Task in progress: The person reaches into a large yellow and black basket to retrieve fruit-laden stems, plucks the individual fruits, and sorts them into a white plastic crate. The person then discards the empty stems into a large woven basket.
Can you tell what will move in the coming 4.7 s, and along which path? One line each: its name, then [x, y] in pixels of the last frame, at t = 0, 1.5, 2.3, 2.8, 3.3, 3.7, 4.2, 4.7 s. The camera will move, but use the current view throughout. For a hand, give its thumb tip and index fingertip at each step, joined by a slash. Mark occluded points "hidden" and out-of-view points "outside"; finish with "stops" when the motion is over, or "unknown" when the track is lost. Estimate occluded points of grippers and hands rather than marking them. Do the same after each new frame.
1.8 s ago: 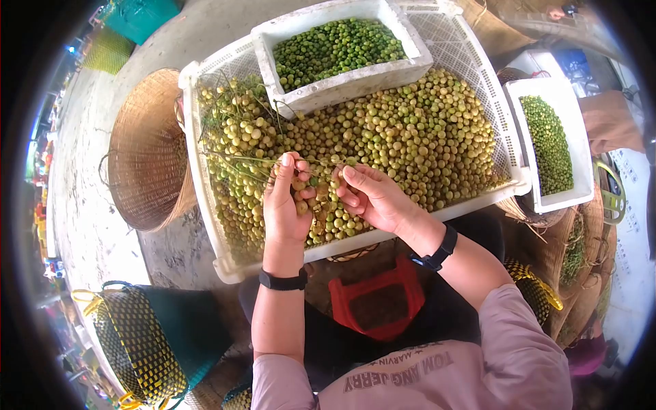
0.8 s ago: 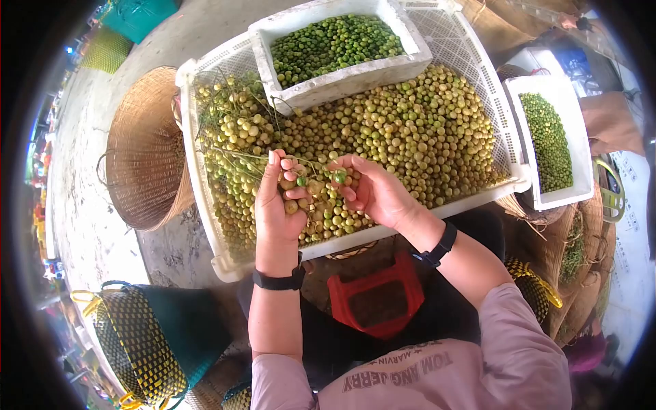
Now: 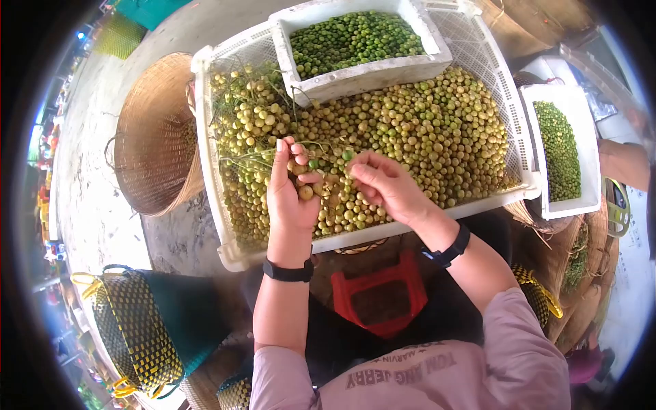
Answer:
branching fruit stem with yellow and green fruits: [305, 166] [289, 193] [295, 197] [278, 186] [292, 196] [296, 190] [266, 187] [291, 196]
left hand: [279, 143]/[288, 141] [252, 151]/[261, 163] [252, 151]/[261, 163] [238, 151]/[244, 158] [247, 150]/[255, 160] [248, 152]/[254, 159] [230, 152]/[236, 159] [248, 150]/[254, 159]
right hand: [357, 166]/[354, 171] [346, 178]/[338, 183] [339, 191]/[325, 200] [356, 173]/[341, 175] [344, 184]/[330, 205] [357, 181]/[336, 183] [362, 177]/[343, 184] [338, 191]/[323, 203]

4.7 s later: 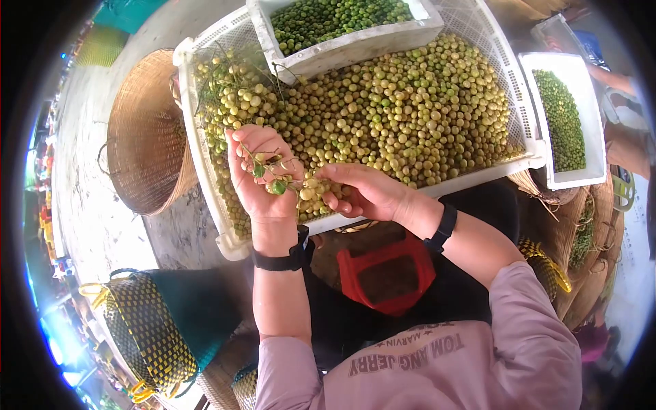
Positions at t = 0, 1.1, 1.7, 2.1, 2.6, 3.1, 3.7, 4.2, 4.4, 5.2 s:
branching fruit stem with yellow and green fruits: [279, 176] [285, 133] [286, 144] [278, 138] [279, 140] [279, 138] [273, 138] [260, 140] [261, 139] [285, 141]
left hand: [229, 133]/[235, 142] [241, 127]/[251, 114] [256, 125]/[271, 110] [243, 129]/[252, 116] [240, 134]/[246, 118] [236, 134]/[244, 121] [231, 136]/[238, 123] [226, 137]/[232, 124] [227, 137]/[234, 122] [255, 123]/[285, 102]
right hand: [329, 167]/[316, 181] [366, 121]/[371, 116] [336, 178]/[341, 168] [355, 152]/[349, 170] [331, 165]/[317, 169] [332, 166]/[322, 175] [333, 168]/[324, 182] [326, 186]/[317, 198] [334, 179]/[320, 187] [354, 140]/[360, 114]

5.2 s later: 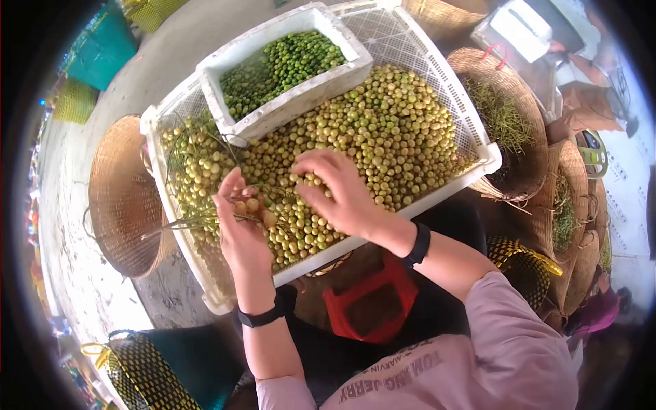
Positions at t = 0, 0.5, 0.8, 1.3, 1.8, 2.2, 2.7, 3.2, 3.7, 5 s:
branching fruit stem with yellow and green fruits: [240, 207] [271, 192] [259, 192] [257, 197] [245, 202] [253, 202] [243, 198] [255, 198] [265, 198] [260, 195]
left hand: [212, 196]/[234, 172] [254, 193]/[262, 177] [259, 189]/[266, 188] [252, 189]/[263, 195] [227, 192]/[234, 197] [233, 191]/[241, 195] [222, 192]/[232, 192] [236, 190]/[248, 188] [246, 190]/[259, 188] [254, 190]/[257, 195]
right hand: [296, 197]/[299, 172] [301, 200]/[292, 190] [300, 207]/[287, 199] [293, 199]/[286, 206] [307, 176]/[292, 176] [290, 205]/[285, 199] [298, 202]/[291, 205] [290, 213]/[289, 213] [295, 206]/[292, 214] [295, 195]/[289, 208]

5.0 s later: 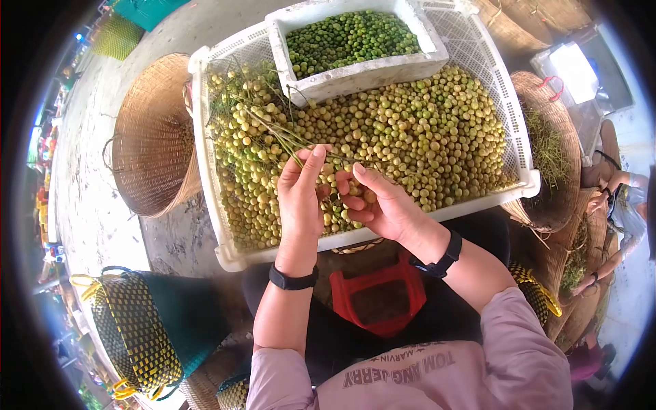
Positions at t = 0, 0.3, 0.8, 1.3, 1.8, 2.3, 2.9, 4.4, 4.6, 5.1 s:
branching fruit stem with yellow and green fruits: [320, 156] [323, 156] [322, 156] [317, 155] [324, 154] [329, 164] [318, 150] [331, 190] [335, 185] [356, 231]
left hand: [314, 149]/[315, 155] [320, 150]/[321, 154] [319, 149]/[322, 153] [315, 149]/[317, 149] [309, 148]/[315, 148] [323, 151]/[329, 150] [298, 146]/[306, 142] [328, 162]/[351, 136] [322, 159]/[341, 150] [337, 191]/[374, 157]
right hand: [358, 165]/[346, 177] [364, 163]/[349, 178] [371, 154]/[353, 176] [362, 169]/[354, 179] [355, 170]/[346, 182] [348, 173]/[343, 177] [335, 197]/[339, 202] [341, 189]/[345, 177] [352, 171]/[350, 168] [357, 220]/[350, 224]

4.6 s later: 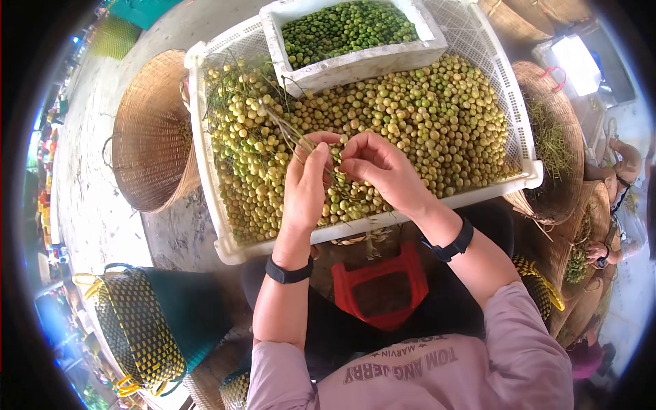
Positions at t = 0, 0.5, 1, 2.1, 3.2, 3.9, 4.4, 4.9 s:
branching fruit stem with yellow and green fruits: [330, 174] [350, 221] [332, 265] [311, 319] [285, 263] hidden hidden hidden
small sprig with a yellow fruit: hidden hidden hidden hidden hidden [285, 101] [275, 125] [355, 235]
left hand: [317, 148]/[337, 139] [328, 180]/[368, 144] [280, 230]/[320, 196] [229, 293]/[255, 304] [252, 247]/[274, 249] [308, 111]/[272, 91] [273, 106]/[288, 105] [321, 217]/[353, 210]
right hand: [348, 160]/[346, 157] [350, 210]/[344, 214] [396, 220]/[387, 214] [412, 314]/[399, 317] [407, 58]/[395, 68] [541, 181]/[533, 177] [529, 182]/[531, 165] [407, 240]/[388, 228]

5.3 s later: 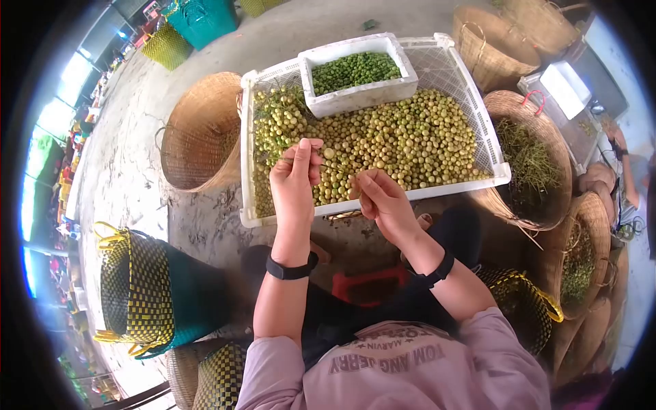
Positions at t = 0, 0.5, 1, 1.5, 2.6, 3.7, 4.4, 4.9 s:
small sprig with a yellow fruit: [326, 150] [323, 157] [320, 165] [362, 202] [335, 182] hidden hidden hidden
stem laden with yellow-green fruits: hidden hidden hidden hidden [260, 110] [274, 88] [274, 103] [275, 112]
right hand: [369, 176]/[355, 182] [370, 194]/[360, 199] [384, 200]/[372, 204] [392, 191]/[384, 202] [341, 179]/[338, 187] [471, 111]/[472, 107] [339, 139]/[341, 138] [319, 150]/[315, 147]

